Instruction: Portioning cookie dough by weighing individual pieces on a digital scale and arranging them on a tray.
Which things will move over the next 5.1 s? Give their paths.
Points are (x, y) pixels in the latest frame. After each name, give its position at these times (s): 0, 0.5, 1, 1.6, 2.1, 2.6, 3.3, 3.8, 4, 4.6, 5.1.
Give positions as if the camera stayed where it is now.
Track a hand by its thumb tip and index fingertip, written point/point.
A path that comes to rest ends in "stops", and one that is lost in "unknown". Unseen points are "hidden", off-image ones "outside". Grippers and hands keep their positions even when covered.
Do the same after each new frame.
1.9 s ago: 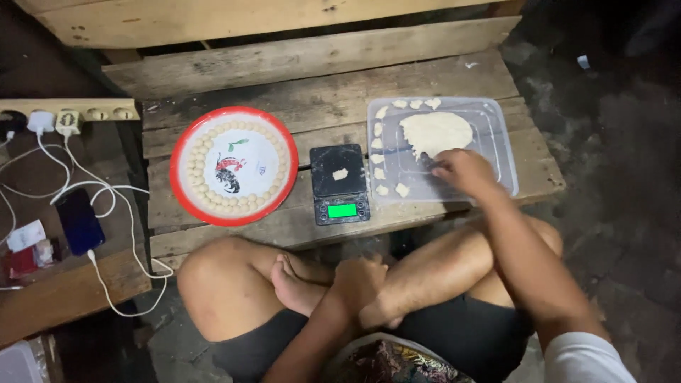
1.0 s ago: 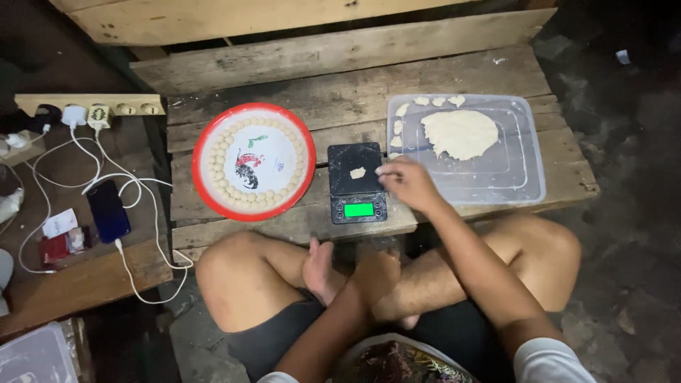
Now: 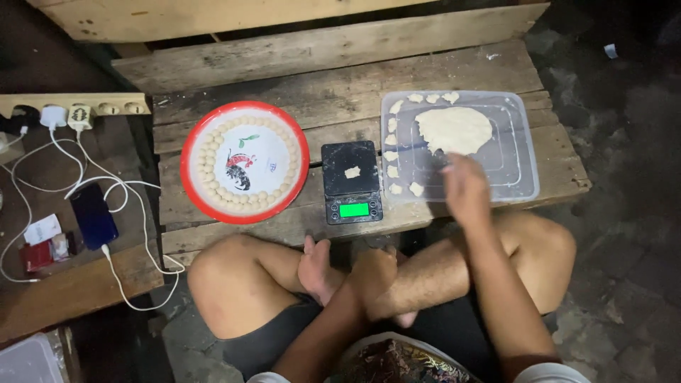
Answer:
small squarish dough piece: (352, 171) (352, 171) (352, 171) (352, 171) (352, 171) (351, 174) (378, 177) (438, 184) (436, 183) stops
right hand: (447, 170)/(445, 160) (385, 203)/(374, 187) (395, 176)/(397, 169) (403, 171)/(413, 176) (388, 172)/(390, 165) (355, 177)/(359, 170) (384, 175)/(386, 164) (437, 182)/(440, 184) (435, 184)/(435, 181) (434, 182)/(436, 182) (458, 166)/(462, 156)

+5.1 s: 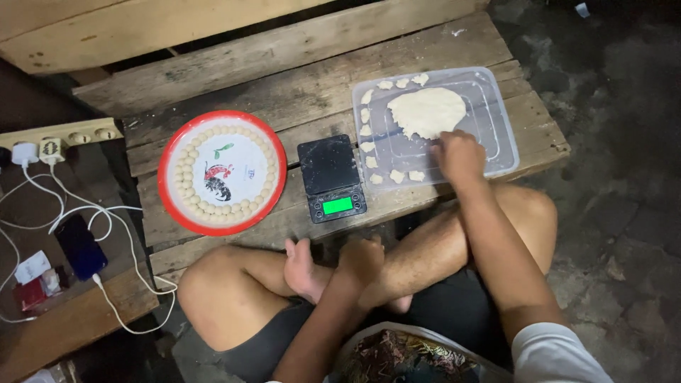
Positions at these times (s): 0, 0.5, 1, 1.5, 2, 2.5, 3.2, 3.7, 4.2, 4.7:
teardrop-shaped dough piece: hidden hidden hidden hidden hidden hidden (408, 135) (338, 166) stops
left hand: (379, 248)/(371, 245) (408, 227)/(403, 216) (406, 222)/(404, 215) (408, 227)/(405, 213) (411, 227)/(408, 214) (410, 226)/(408, 213) (411, 224)/(408, 212) (405, 221)/(405, 218) (407, 229)/(407, 225) (386, 223)/(383, 224)
right hand: (437, 149)/(440, 139) (414, 138)/(415, 128) (415, 132)/(418, 127) (415, 127)/(416, 125) (418, 130)/(418, 127) (417, 136)/(417, 136) (421, 138)/(420, 116) (345, 159)/(338, 149) (372, 158)/(374, 155) (374, 163)/(376, 154)

